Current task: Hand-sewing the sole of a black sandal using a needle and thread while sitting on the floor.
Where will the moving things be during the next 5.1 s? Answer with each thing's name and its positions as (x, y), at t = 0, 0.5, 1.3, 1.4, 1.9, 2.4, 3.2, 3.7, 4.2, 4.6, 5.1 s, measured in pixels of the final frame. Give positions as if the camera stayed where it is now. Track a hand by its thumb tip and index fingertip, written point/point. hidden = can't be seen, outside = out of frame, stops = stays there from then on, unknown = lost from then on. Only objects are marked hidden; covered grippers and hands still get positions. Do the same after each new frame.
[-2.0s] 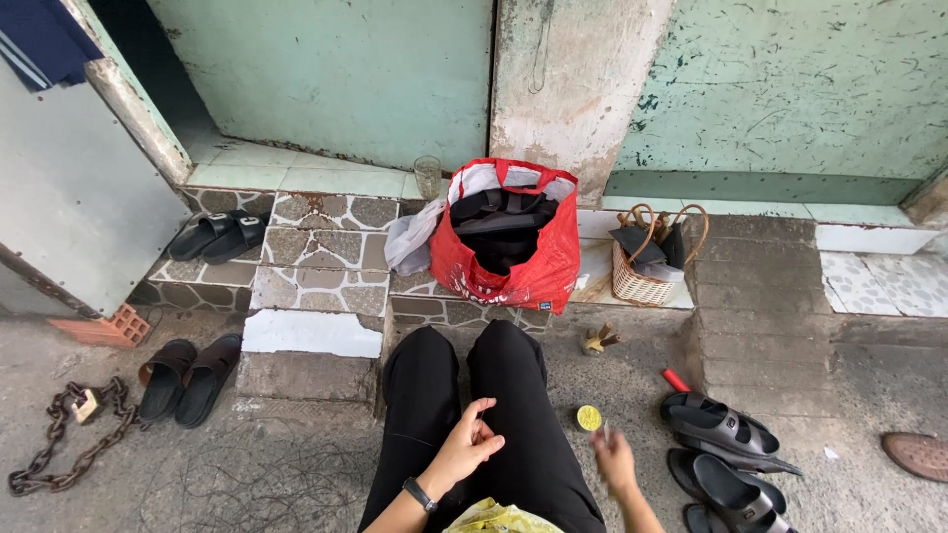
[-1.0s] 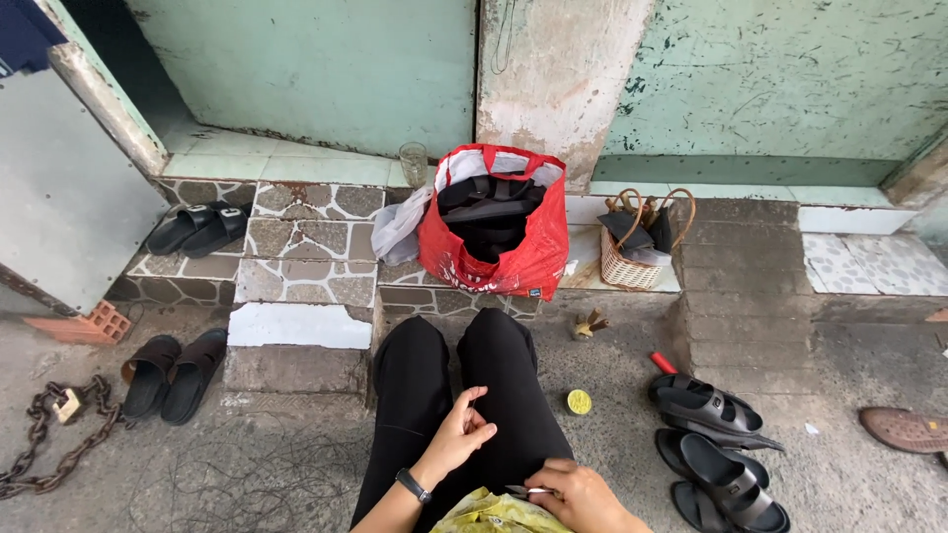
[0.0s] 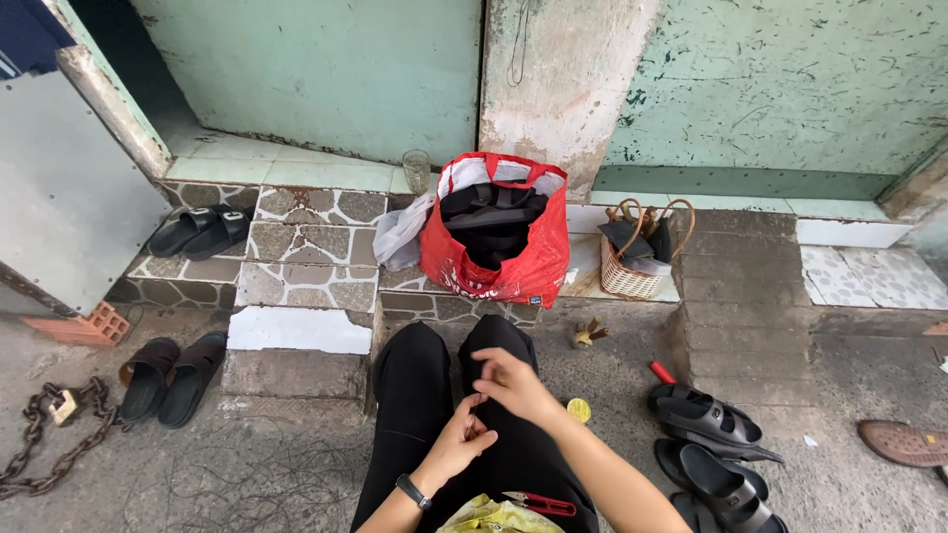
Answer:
right hand: (482, 387)/(474, 361) (468, 398)/(459, 386) stops

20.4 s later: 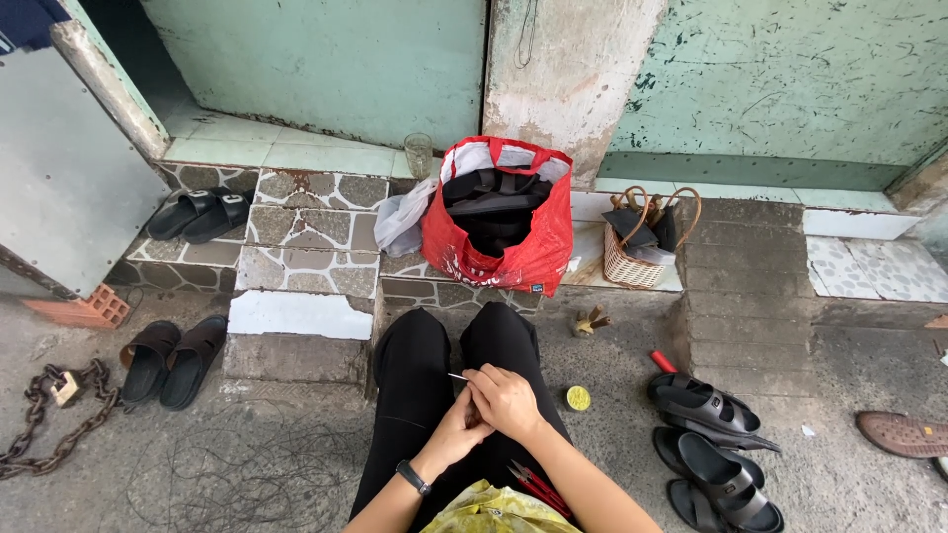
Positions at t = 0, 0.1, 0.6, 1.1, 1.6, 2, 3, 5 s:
wooden-handled sewing awl: (470, 400) (470, 399) (470, 399) (470, 399) (470, 398) (470, 398) (480, 426) hidden
left hand: (492, 426)/(490, 388) (492, 426)/(490, 388) (491, 425)/(491, 387) (492, 426)/(490, 387) (492, 425)/(490, 386) (492, 425)/(490, 387) (503, 434)/(496, 394) (458, 445)/(477, 430)
right hand: (473, 383)/(467, 372) (473, 383)/(467, 373) (473, 383)/(467, 372) (474, 384)/(467, 374) (473, 382)/(467, 372) (473, 382)/(467, 372) (492, 352)/(491, 339) (516, 224)/(514, 198)

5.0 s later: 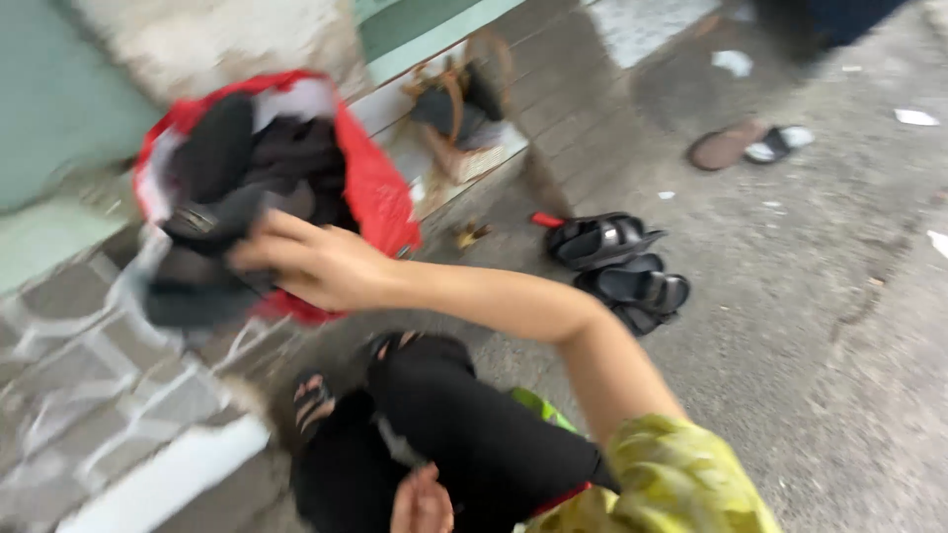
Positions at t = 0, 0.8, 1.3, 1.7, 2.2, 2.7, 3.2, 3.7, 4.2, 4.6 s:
wooden-handled sewing awl: hidden hidden (459, 487) (452, 516) (447, 530) (476, 505) (447, 519) (442, 526) (535, 333) (595, 211)
black slide sandal: (207, 264) (384, 482) (388, 471) (380, 453) (380, 447) (382, 441) (389, 448) stops
black sewing thread: hidden hidden hidden outside outside outside outside outside (445, 493) (493, 437)
left hand: (411, 504)/(418, 466) outside/(370, 531) outside/(387, 520) outside/(375, 504) outside/(379, 503) outside/(386, 501) outside outside/(432, 529) outside outside
right hand: (274, 280)/(237, 260) (441, 506)/(416, 516) (452, 508)/(413, 450) (480, 519)/(440, 500) (473, 515)/(436, 527) (488, 492)/(448, 507) (459, 518)/(450, 505) (461, 512)/(443, 518) unknown

